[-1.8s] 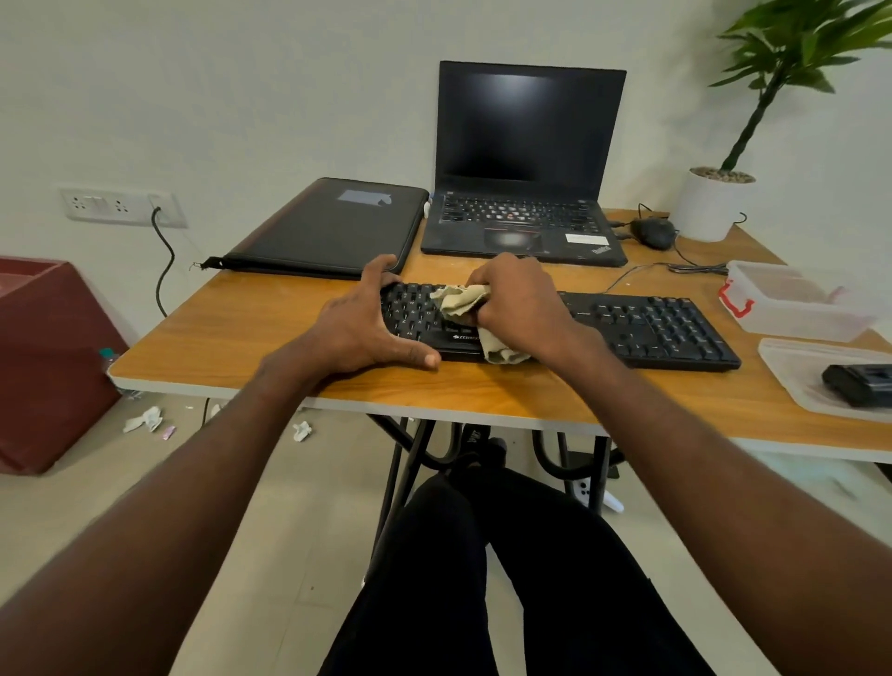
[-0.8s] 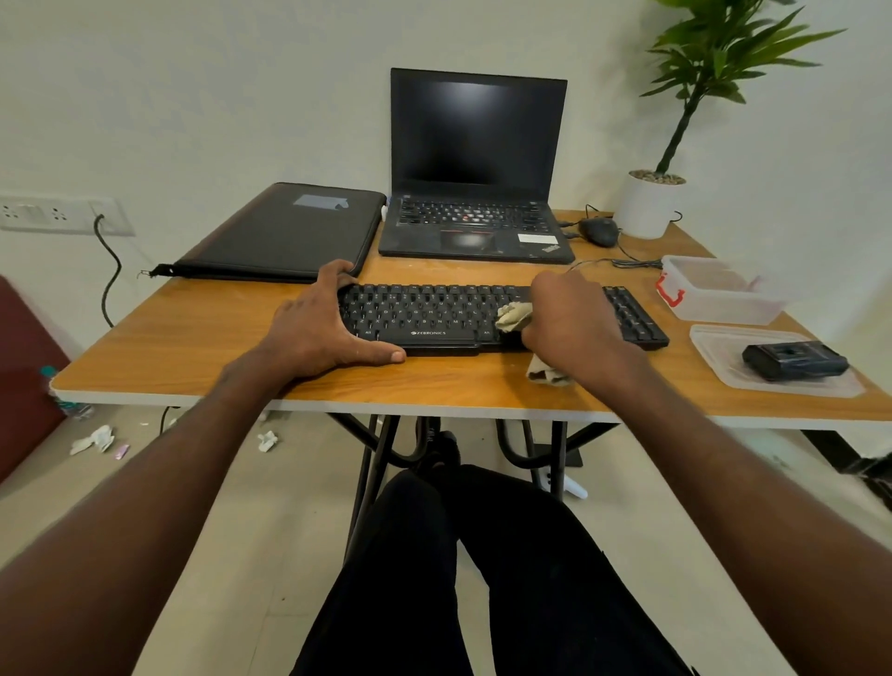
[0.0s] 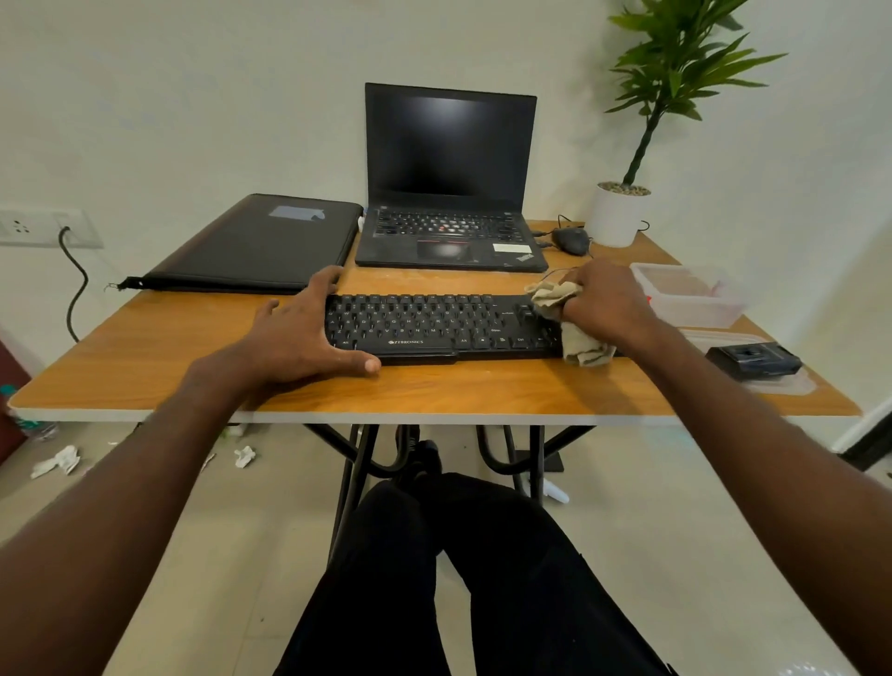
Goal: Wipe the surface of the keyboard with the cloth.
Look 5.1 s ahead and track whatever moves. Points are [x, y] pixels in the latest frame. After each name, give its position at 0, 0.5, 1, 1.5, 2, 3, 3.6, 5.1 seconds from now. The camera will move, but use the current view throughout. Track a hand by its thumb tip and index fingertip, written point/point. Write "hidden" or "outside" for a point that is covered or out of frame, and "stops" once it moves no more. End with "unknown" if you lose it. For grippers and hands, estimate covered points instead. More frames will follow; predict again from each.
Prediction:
beige cloth: [569, 318] [513, 334] [445, 330] [303, 328] [307, 335] [325, 320] [330, 311] [341, 325]
left hand: [389, 363]/[350, 272] [419, 364]/[369, 281] [383, 373]/[343, 269] [338, 364]/[305, 266] [342, 365]/[309, 274] [341, 367]/[307, 278] [337, 372]/[308, 278] [346, 366]/[315, 276]
right hand: [548, 307]/[545, 292] [519, 343]/[520, 320] [453, 345]/[442, 312] [321, 332]/[292, 297] [316, 341]/[299, 313] [330, 333]/[314, 302] [323, 338]/[316, 296] [335, 337]/[332, 320]

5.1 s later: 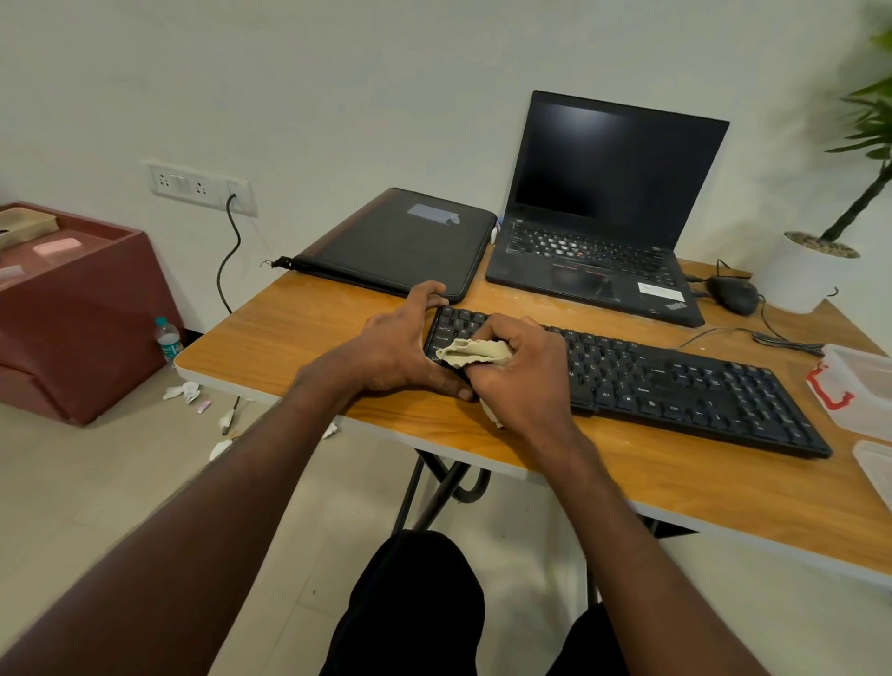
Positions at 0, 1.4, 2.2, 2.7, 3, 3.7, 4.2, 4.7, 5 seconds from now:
beige cloth: [475, 354] [590, 388] [498, 392] [605, 369] [596, 378] [573, 347] [569, 376] [580, 393] [638, 392]
black external keyboard: [620, 379] [618, 381] [621, 381] [631, 385] [619, 380] [604, 381] stops
left hand: [472, 400]/[452, 291] [493, 411]/[471, 296] [482, 411]/[468, 298] [520, 403]/[489, 296] [575, 398]/[536, 317] [573, 416]/[548, 318] [568, 418]/[545, 332] [565, 419]/[547, 356] [568, 419]/[548, 356]
right hand: [466, 364]/[468, 347] [598, 401]/[575, 366] [505, 397]/[488, 367] [606, 385]/[597, 344] [616, 397]/[595, 364] [578, 370]/[565, 337] [575, 385]/[548, 366] [606, 402]/[581, 362] [665, 409]/[660, 370]

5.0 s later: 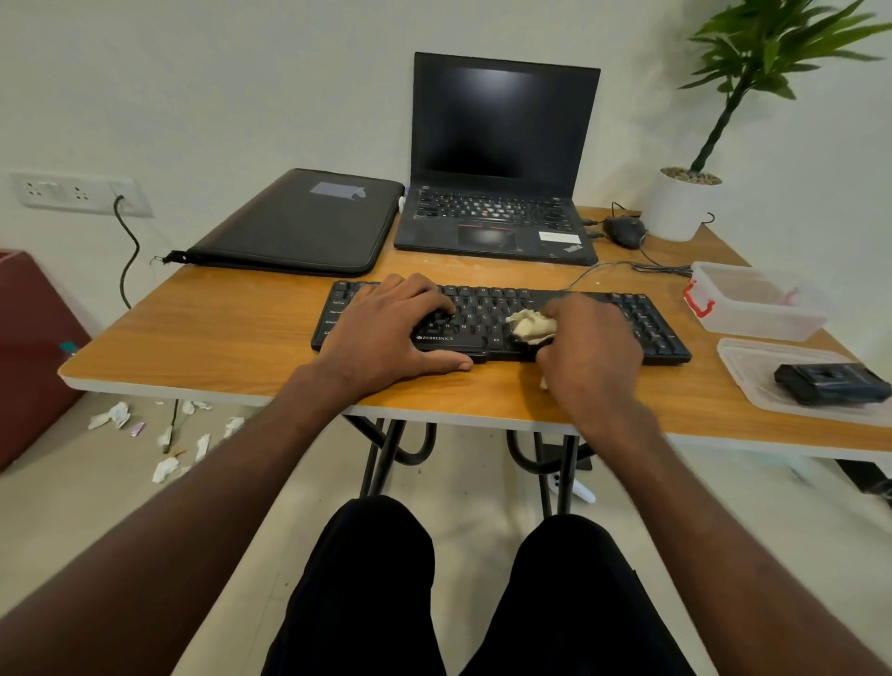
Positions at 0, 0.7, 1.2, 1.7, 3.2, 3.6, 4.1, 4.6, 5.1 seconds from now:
beige cloth: [531, 326] [564, 330] [584, 320] [575, 333] [654, 336] [587, 278] [596, 292] [641, 311] [639, 299]
black external keyboard: [499, 322] [500, 323] [502, 322] [476, 325] [480, 324] [475, 325] [477, 326] [483, 324] [486, 326]
left hand: [470, 360]/[451, 307] [466, 359]/[464, 315] [472, 358]/[466, 313] [559, 354]/[541, 314] [560, 352]/[557, 317] stops
right hand: [554, 336]/[547, 303] [580, 335]/[577, 297] [608, 324]/[599, 300] [592, 332]/[575, 315] [660, 348]/[673, 333] [596, 292]/[587, 256] [600, 290]/[597, 272] [667, 312]/[651, 292] [666, 309]/[664, 292]

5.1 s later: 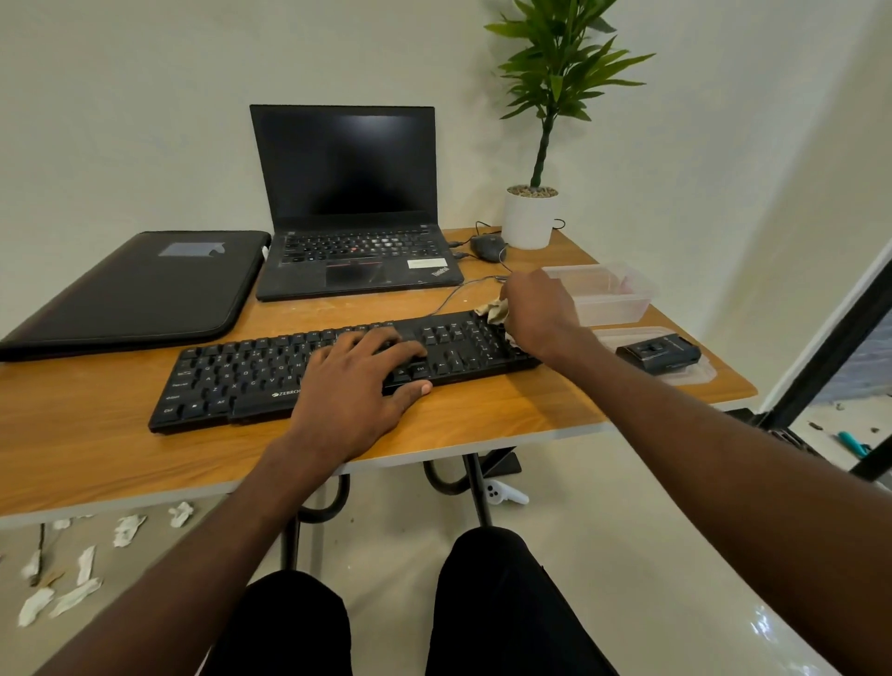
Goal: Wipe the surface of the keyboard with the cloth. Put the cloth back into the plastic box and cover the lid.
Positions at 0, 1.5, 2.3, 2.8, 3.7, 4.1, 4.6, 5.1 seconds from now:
beige cloth: [495, 312] [229, 376] [163, 337] [176, 339] [450, 343] [523, 378] [644, 319] [638, 341]
left hand: [428, 378]/[417, 345] [240, 436]/[185, 338] [239, 405]/[144, 313] [238, 411]/[158, 316] [301, 328]/[279, 310] [514, 344]/[495, 361] [611, 322]/[590, 319] [556, 312]/[545, 330]
right hand: [518, 317]/[514, 302] [260, 395]/[258, 355] [200, 336]/[176, 333] [214, 326]/[193, 322] [449, 326]/[459, 309] [531, 351]/[516, 346] [656, 304]/[665, 279] [619, 304]/[603, 296]

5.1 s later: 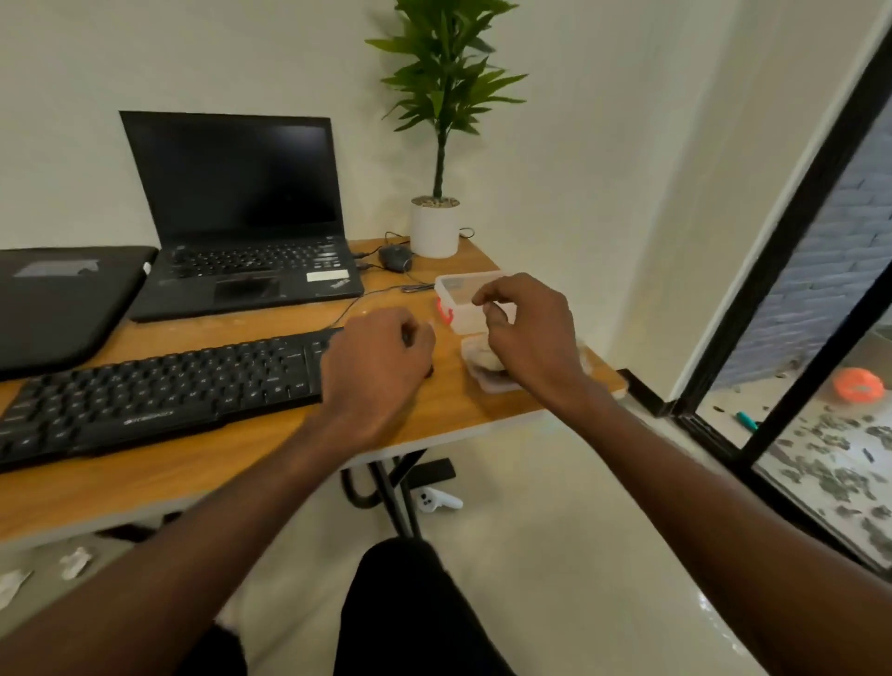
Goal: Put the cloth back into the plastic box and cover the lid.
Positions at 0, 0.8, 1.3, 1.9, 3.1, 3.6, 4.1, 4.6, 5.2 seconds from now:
beige cloth: [485, 357] [485, 357] [485, 357] [485, 357] [485, 357] [540, 327] [534, 329] [526, 316] [526, 262]
black external keyboard: [216, 386] [227, 375] [272, 335] [268, 320] stops
left hand: [430, 317]/[424, 335] [154, 413]/[74, 386] [186, 372]/[152, 361] [177, 359]/[158, 355] [472, 304]/[463, 345] [515, 333]/[498, 357] [495, 342]/[483, 341] [511, 309]/[511, 322] [525, 261]/[512, 257]
right hand: [493, 307]/[478, 299] [332, 385]/[361, 343] [352, 350]/[366, 321] [348, 330]/[364, 303] [546, 269]/[556, 283] [563, 320]/[569, 315] [558, 315]/[566, 297] [537, 314]/[531, 303] [524, 243]/[516, 248]

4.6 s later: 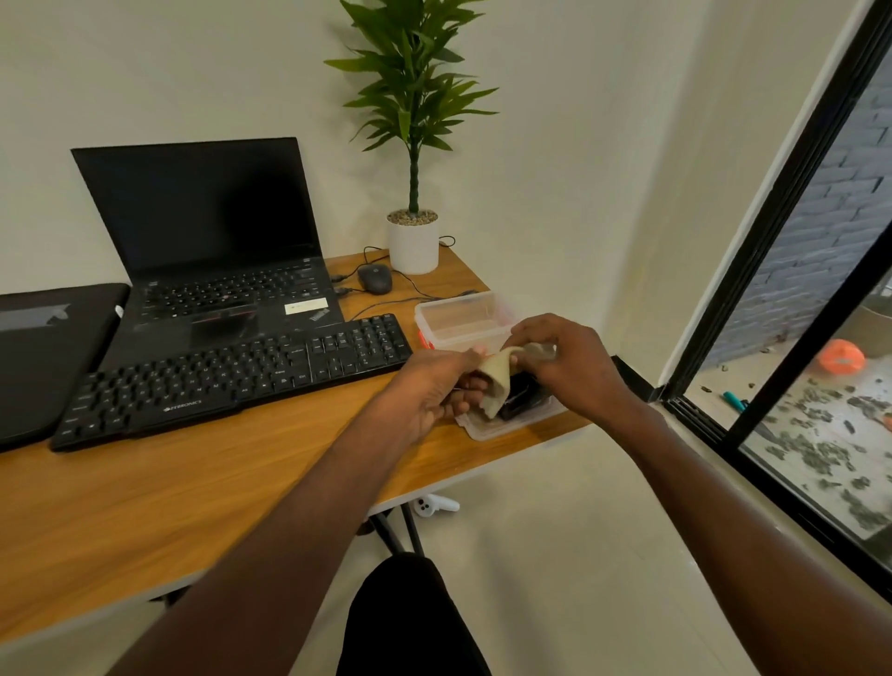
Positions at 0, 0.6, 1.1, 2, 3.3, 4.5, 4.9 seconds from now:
beige cloth: [498, 376] [492, 338] [474, 339] [472, 295] [458, 340] stops
small black device: [523, 394] [523, 394] [523, 394] [523, 394] [515, 397] [457, 324] [465, 326]
left hand: [486, 355]/[487, 365] [495, 316]/[482, 306] [461, 328]/[459, 323] [439, 305]/[448, 289] [449, 380]/[448, 341] [432, 365]/[432, 331] [432, 366]/[428, 347]
right hand: [513, 357]/[506, 346] [493, 295]/[486, 298] [491, 317]/[491, 324] [513, 295]/[496, 286] [514, 407]/[495, 379] [467, 333]/[459, 316] [474, 315]/[467, 299]

